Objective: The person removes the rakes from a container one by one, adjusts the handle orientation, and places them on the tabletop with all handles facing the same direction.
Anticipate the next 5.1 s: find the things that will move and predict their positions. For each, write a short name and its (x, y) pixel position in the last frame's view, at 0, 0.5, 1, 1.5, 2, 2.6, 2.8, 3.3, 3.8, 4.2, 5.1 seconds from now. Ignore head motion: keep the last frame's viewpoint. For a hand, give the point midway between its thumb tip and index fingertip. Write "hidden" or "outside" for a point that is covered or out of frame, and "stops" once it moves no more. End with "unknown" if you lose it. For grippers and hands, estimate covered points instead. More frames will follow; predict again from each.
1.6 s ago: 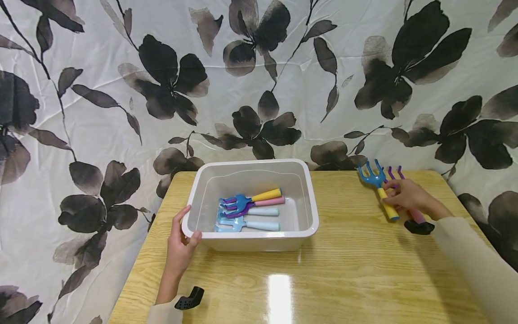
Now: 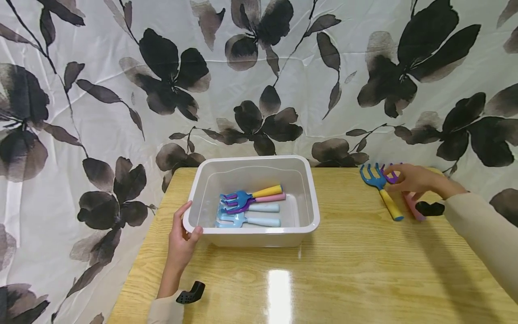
blue toy rake with yellow handle: (251, 195) (251, 195) (251, 195) (251, 195) (251, 195) (251, 195) (251, 195) (252, 194) (254, 197) (253, 197) (257, 176)
right hand: (391, 184) (364, 154) (315, 145) (278, 160) (257, 181) (259, 193) (262, 194) (266, 197) (266, 197) (266, 196) (273, 179)

